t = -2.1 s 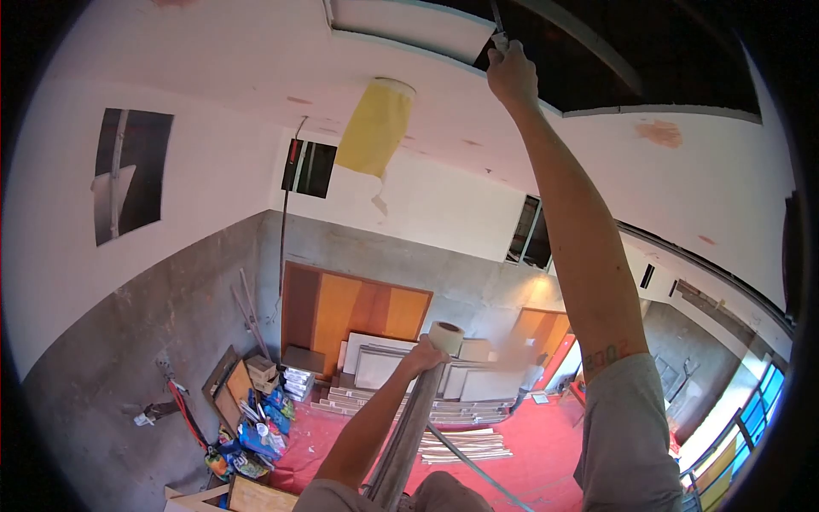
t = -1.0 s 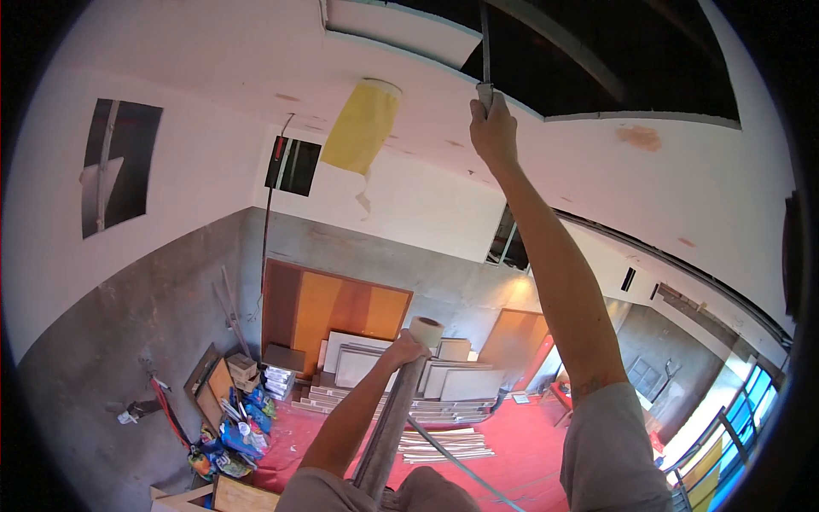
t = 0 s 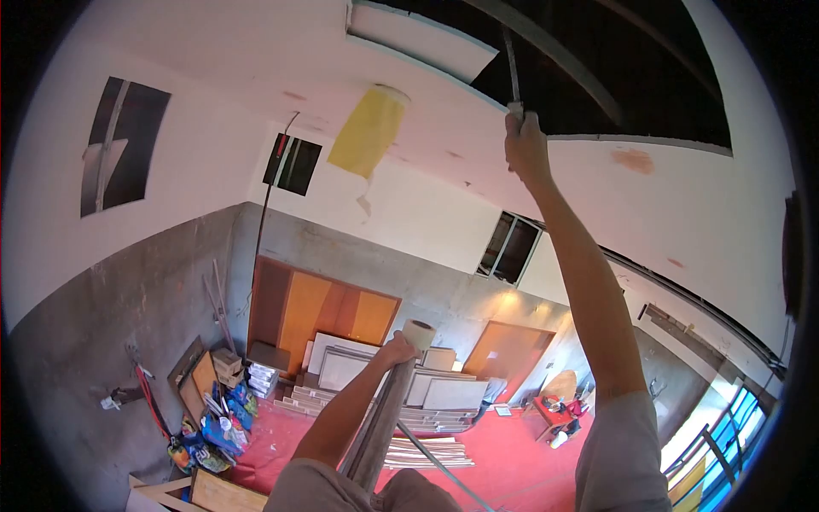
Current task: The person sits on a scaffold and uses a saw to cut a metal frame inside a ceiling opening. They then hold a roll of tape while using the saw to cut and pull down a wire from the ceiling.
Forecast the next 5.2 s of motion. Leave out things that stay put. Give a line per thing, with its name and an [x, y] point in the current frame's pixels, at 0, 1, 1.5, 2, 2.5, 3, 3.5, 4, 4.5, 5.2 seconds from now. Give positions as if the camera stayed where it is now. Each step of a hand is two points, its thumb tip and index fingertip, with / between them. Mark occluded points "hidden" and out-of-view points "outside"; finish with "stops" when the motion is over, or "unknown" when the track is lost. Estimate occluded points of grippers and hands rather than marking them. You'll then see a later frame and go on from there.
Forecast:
hand saw with narrow blade and taped handle: [516, 97] [494, 72] [498, 154] [502, 89] [504, 64] [498, 64] [501, 126] [577, 171] [629, 86] [617, 84]
right hand: [508, 119]/[514, 122] [484, 86]/[487, 94] [490, 175]/[491, 180] [495, 103]/[496, 116] [498, 76]/[499, 89] [488, 76]/[491, 89] [497, 141]/[495, 158] [562, 191]/[549, 190] [610, 65]/[614, 66] [589, 61]/[593, 58]

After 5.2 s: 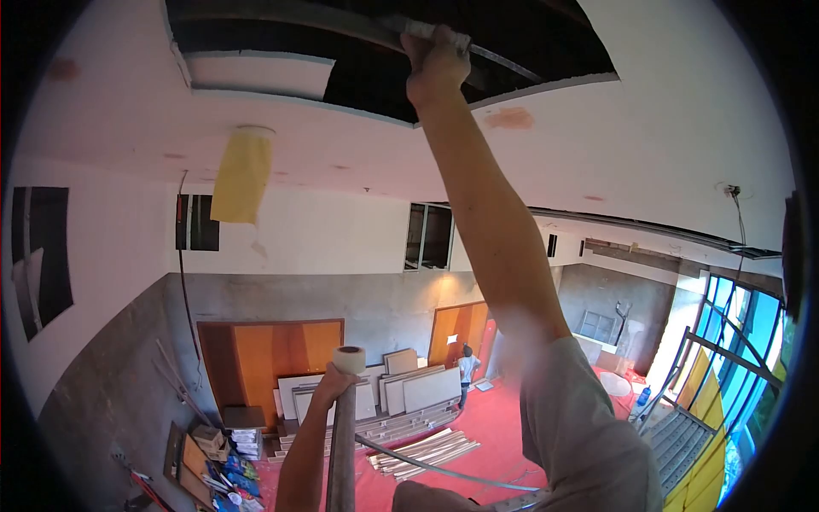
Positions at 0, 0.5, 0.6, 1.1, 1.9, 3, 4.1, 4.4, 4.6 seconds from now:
hand saw with narrow blade and taped handle: [467, 45] [457, 52] [458, 49] [447, 46] [312, 44] outside outside stops
right hand: [429, 31]/[435, 27] [430, 36]/[426, 29] [433, 31]/[423, 28] [402, 37]/[409, 36] [336, 69]/[341, 57] outside outside outside outside

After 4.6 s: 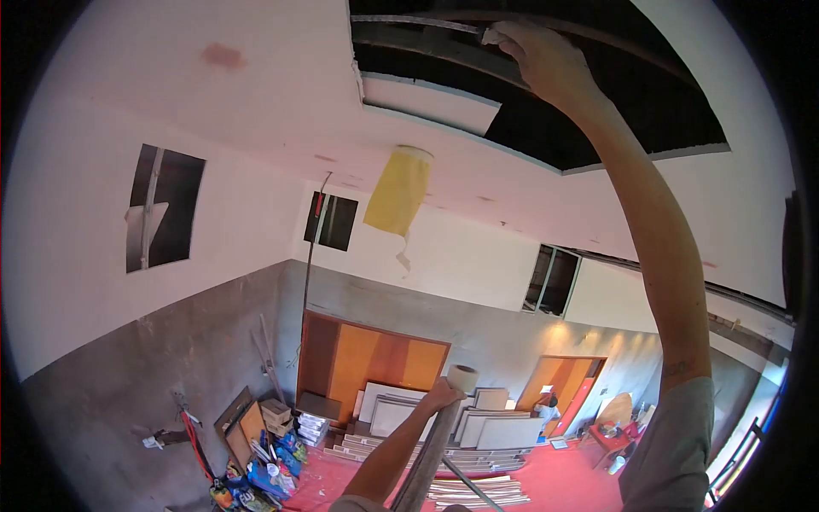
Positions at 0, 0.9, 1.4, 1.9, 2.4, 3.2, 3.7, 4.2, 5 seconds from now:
hand saw with narrow blade and taped handle: [476, 31] [582, 112] [596, 113] [592, 124] [578, 121] [533, 48] [534, 95] [514, 233] [504, 242]
right hand: [508, 41]/[502, 31] [587, 125]/[580, 132] [601, 129]/[592, 134] [596, 139]/[585, 148] [581, 138]/[573, 147] [526, 69]/[536, 80] [526, 124]/[538, 130] [512, 259]/[526, 259] [508, 247]/[524, 246]

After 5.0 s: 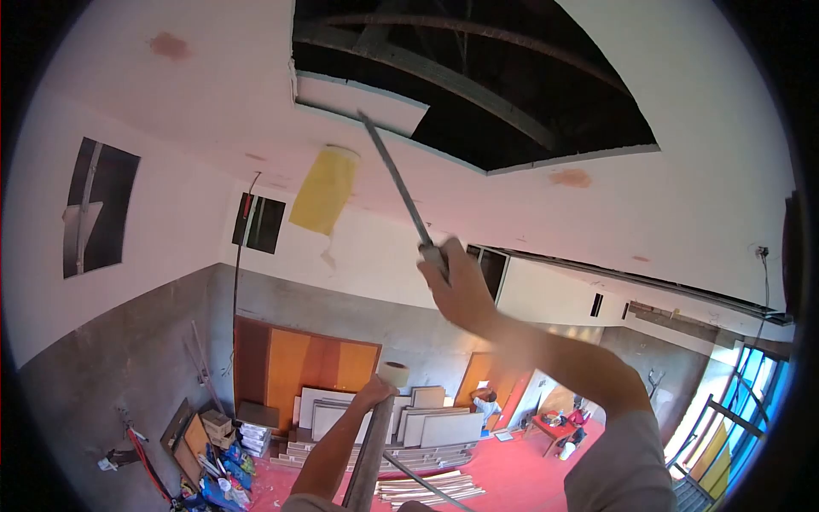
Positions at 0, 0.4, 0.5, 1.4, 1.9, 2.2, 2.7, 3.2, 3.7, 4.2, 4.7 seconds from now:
hand saw with narrow blade and taped handle: [424, 236] [499, 37] [481, 34] [483, 49] [366, 413] [450, 450] [430, 488] [429, 493] [426, 495] [429, 488] [432, 487]
left hand: [396, 392]/[385, 382] [396, 392]/[387, 382] [398, 393]/[389, 384] [397, 392]/[392, 383] [397, 393]/[393, 385] [397, 392]/[392, 381] [394, 392]/[387, 384] [397, 388]/[392, 354] stops
right hand: [428, 240]/[443, 239] [480, 51]/[477, 66] [458, 44]/[458, 58] [463, 60]/[459, 73] [375, 433]/[383, 422] [432, 468]/[437, 463] [436, 509]/[442, 500] [428, 506]/[433, 498] [425, 505]/[430, 501] [434, 507]/[439, 498] [435, 504]/[439, 499]

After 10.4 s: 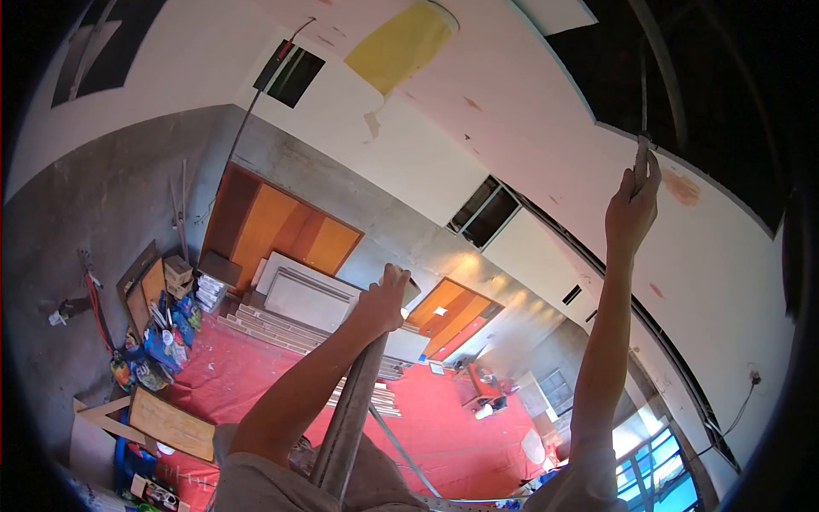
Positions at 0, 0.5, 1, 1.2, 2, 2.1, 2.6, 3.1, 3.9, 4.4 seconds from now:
hand saw with narrow blade and taped handle: [644, 134] [644, 138] [626, 96] [601, 81] [564, 111] [578, 124] [612, 96] [646, 123] [612, 106] [643, 124]
right hand: [633, 171]/[647, 154] [632, 176]/[646, 159] [620, 120]/[630, 112] [598, 101]/[601, 96] [551, 143]/[562, 133] [560, 154]/[574, 143] [603, 111]/[607, 108] [637, 117]/[629, 121] [620, 120]/[616, 119] [635, 119]/[628, 118]

